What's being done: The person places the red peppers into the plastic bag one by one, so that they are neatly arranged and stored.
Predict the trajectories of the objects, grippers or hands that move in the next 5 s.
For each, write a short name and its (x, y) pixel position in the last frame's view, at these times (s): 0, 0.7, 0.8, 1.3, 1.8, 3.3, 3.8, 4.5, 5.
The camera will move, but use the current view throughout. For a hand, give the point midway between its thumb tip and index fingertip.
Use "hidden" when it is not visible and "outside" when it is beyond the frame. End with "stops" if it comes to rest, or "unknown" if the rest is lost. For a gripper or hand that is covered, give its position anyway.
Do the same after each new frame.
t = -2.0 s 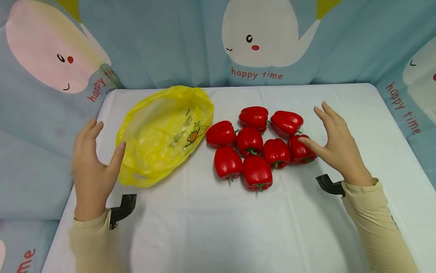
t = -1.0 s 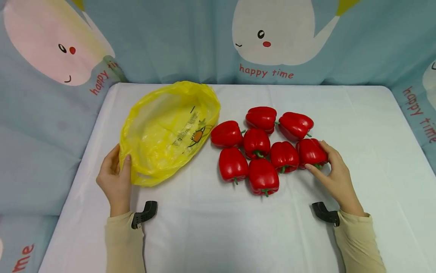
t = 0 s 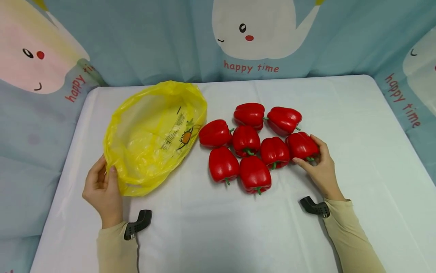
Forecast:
yellow plastic bag: (154, 136) (154, 136) (154, 136) (153, 137) (154, 137) (164, 121) (161, 122) (160, 132) (160, 131)
red bell pepper: (302, 146) (303, 146) (304, 145) (306, 142) (298, 134) (242, 124) (211, 119) (156, 106) (147, 110)
left hand: (102, 162) (102, 162) (102, 163) (102, 162) (102, 163) (110, 138) stops
right hand: (301, 147) (303, 146) (304, 146) (306, 142) (298, 135) (241, 123) (209, 119) (149, 104) (140, 106)

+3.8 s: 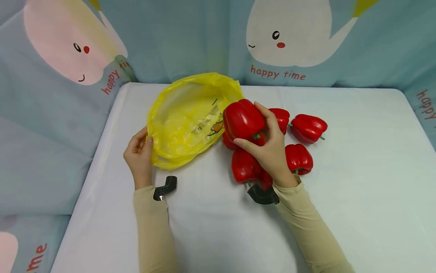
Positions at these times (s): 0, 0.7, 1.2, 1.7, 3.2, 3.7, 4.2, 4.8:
yellow plastic bag: (191, 120) (189, 129) (189, 128) (190, 129) (191, 129) (195, 130) (197, 130) (197, 126)
red bell pepper: (244, 121) (191, 104) (178, 108) (178, 109) (180, 112) (185, 113) (189, 115) (176, 117)
left hand: (143, 133) (145, 133) (145, 133) (146, 132) (147, 132) (151, 132) stops
right hand: (241, 120) (185, 102) (173, 104) (172, 105) (176, 110) (182, 111) (186, 114) (171, 116)

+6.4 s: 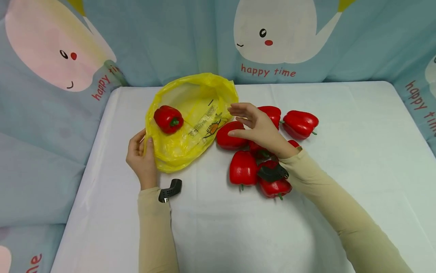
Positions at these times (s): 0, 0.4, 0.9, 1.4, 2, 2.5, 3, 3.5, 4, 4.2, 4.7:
left hand: (141, 133) (144, 133) (144, 133) (144, 133) (145, 134) (145, 134) (152, 135) (155, 139) (153, 139) (151, 139) (148, 137)
right hand: (227, 118) (249, 124) (277, 133) (300, 142) (299, 154) (300, 154) (297, 154) (289, 156) stops

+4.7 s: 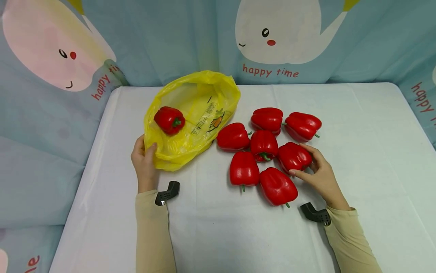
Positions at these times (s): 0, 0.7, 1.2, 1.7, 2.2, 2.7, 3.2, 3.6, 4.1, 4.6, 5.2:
red bell pepper: (295, 157) (295, 158) (295, 158) (296, 157) (297, 154) (296, 146) (286, 136) (274, 129) (252, 113) (218, 99) (196, 101)
left hand: (147, 138) (146, 137) (144, 138) (139, 140) (137, 139) (142, 137) stops
right hand: (292, 157) (293, 157) (293, 157) (295, 156) (297, 154) (297, 145) (285, 134) (275, 127) (252, 109) (217, 93) (191, 94)

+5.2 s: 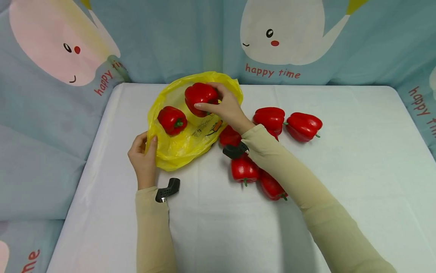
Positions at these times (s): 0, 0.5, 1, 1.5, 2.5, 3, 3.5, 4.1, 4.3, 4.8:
red bell pepper: (201, 99) (192, 99) (189, 99) (188, 104) stops
right hand: (196, 92) (185, 92) (183, 94) (182, 99) (186, 101) (198, 100) (231, 107) (275, 121) (286, 123) (301, 124)

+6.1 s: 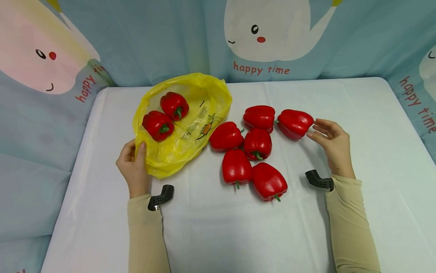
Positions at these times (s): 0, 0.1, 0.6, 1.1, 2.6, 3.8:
red bell pepper: (295, 124) (295, 124) (297, 126) (297, 125) (296, 118) (241, 100)
right hand: (309, 126) (308, 127) (299, 126) (298, 126) (300, 119) (247, 98)

